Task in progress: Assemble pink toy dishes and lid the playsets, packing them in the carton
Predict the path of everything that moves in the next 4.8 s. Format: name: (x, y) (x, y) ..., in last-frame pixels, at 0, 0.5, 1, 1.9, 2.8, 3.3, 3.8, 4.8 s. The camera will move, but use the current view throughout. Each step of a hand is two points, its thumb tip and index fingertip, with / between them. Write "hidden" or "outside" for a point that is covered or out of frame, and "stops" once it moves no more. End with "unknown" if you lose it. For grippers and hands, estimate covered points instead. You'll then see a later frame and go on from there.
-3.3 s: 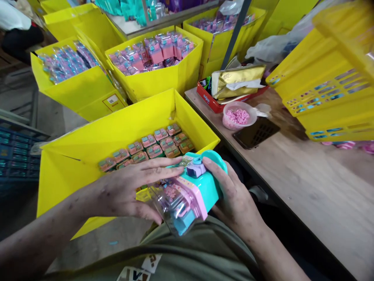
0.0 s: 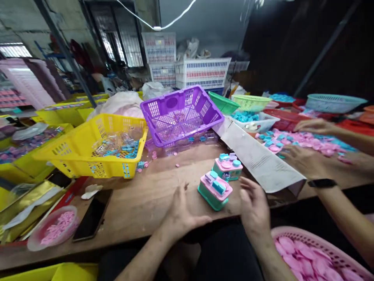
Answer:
teal and pink toy playset: (214, 190) (160, 196) (152, 196) (152, 199) (146, 202) (149, 201) stops
clear plastic lid: hidden hidden hidden (163, 187) (142, 198) (143, 197) stops
left hand: (206, 221)/(186, 183) (165, 216)/(158, 183) (162, 219)/(155, 184) (165, 216)/(154, 185) stops
right hand: (235, 192)/(233, 183) (186, 180)/(184, 179) (161, 151)/(167, 150) (159, 180)/(158, 174) (144, 204)/(131, 186) (145, 202)/(133, 188) (146, 199)/(136, 187) (147, 214)/(139, 180)

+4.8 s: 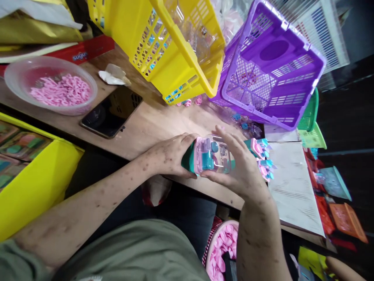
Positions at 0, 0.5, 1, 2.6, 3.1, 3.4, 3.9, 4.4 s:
teal and pink toy playset: (201, 155) (201, 156) (203, 156) (201, 159) (198, 157) (177, 137) (174, 133) (174, 133)
teal and pink toy playset: hidden (253, 176) (253, 176) (253, 176) (253, 176) (253, 176) (210, 164) (211, 164)
clear plastic lid: (216, 155) (217, 154) (221, 156) (213, 158) (218, 158) (181, 128) (180, 125) (180, 125)
left hand: (194, 177)/(203, 141) (197, 177)/(204, 136) (200, 177)/(210, 133) (189, 183)/(204, 142) (198, 174)/(200, 142) (178, 144)/(176, 109) (204, 180)/(218, 140) (203, 180)/(215, 138)
right hand: (199, 172)/(215, 127) (212, 172)/(219, 131) (220, 176)/(231, 132) (197, 162)/(217, 132) (201, 164)/(209, 129) (242, 157)/(255, 144) (249, 142)/(250, 128) (252, 140)/(251, 133)

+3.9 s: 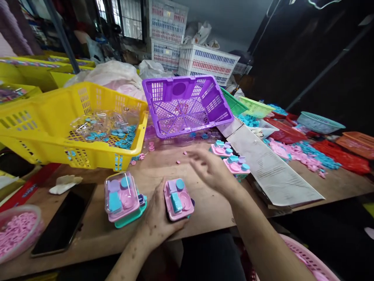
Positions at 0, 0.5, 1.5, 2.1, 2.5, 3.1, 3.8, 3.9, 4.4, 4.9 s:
teal and pink toy playset: (178, 200) (179, 201) (171, 202) (171, 202) (176, 198) (176, 197) (181, 196) (180, 194) (148, 196) (145, 197)
teal and pink toy playset: (237, 168) (237, 168) (237, 168) (237, 168) (237, 168) (237, 168) (237, 168) (237, 168) (237, 168) (222, 184)
clear plastic lid: hidden (200, 154) hidden outside (175, 193) (176, 194) (178, 196) (176, 195) (147, 191) (142, 191)
left hand: (184, 219)/(166, 178) (184, 220)/(164, 177) outside outside/(137, 253) (186, 218)/(158, 184) (182, 217)/(160, 185) (184, 218)/(165, 187) (184, 218)/(164, 186) (152, 217)/(140, 197) (186, 241)/(185, 220)
right hand: (188, 163)/(183, 153) (199, 155)/(197, 149) unknown

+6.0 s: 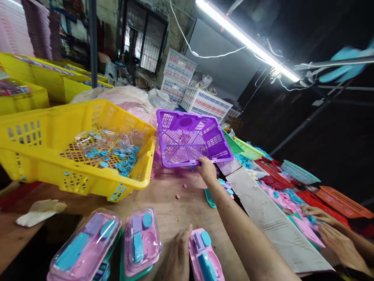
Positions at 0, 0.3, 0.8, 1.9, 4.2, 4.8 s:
teal and pink toy playset: (205, 256) (204, 254) (206, 262) hidden (206, 266) (203, 265)
purple plastic basket: (193, 139) (201, 127) (133, 105) (140, 166) stops
clear plastic lid: hidden hidden hidden hidden (251, 271) (215, 277)
left hand: (190, 265)/(190, 229) (185, 267)/(190, 227) outside/(191, 230) unknown
right hand: (198, 166)/(195, 161) (206, 155)/(205, 152) (169, 123)/(173, 120) (170, 151)/(173, 146) (273, 271)/(237, 231) (205, 273)/(193, 240)

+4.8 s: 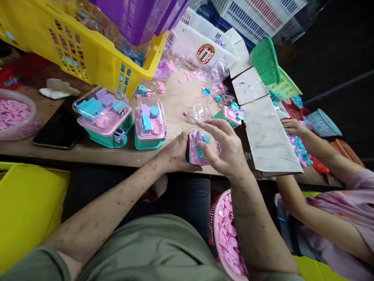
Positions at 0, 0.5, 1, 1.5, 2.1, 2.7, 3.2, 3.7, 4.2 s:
clear plastic lid: (208, 146) (205, 143) (205, 143) (205, 143) (205, 145) (199, 143) (207, 146) (236, 96) hidden
left hand: (200, 170)/(196, 132) (201, 168)/(196, 135) (201, 167)/(197, 138) (202, 168)/(196, 138) (200, 168)/(197, 138) (203, 168)/(197, 137) (205, 171)/(197, 138) (200, 170)/(198, 137) (190, 167)/(193, 138)
right hand: (200, 143)/(195, 123) (197, 143)/(192, 123) (197, 142)/(191, 125) (199, 144)/(191, 126) (201, 144)/(194, 128) (197, 140)/(193, 129) (198, 162)/(194, 128) (213, 118)/(215, 67) (173, 64)/(175, 49)

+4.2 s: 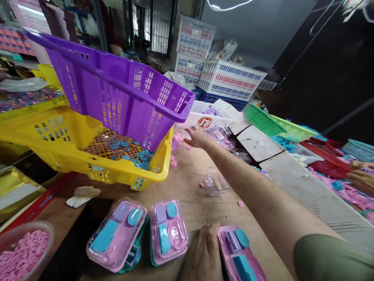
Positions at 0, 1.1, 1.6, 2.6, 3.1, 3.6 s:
teal and pink toy playset: (240, 255) (236, 260) (230, 254) (237, 256) (235, 254) (238, 257)
clear plastic lid: hidden (245, 160) outside (247, 257) (234, 274) (253, 276)
left hand: outside/(219, 225) outside/(227, 234) outside/(222, 231) outside/(226, 233) outside/(226, 237) outside/(227, 238)
right hand: (181, 143)/(181, 132) (261, 162)/(250, 172) (351, 248)/(311, 260) (255, 245)/(239, 229) (244, 252)/(224, 237) (236, 279)/(229, 241)

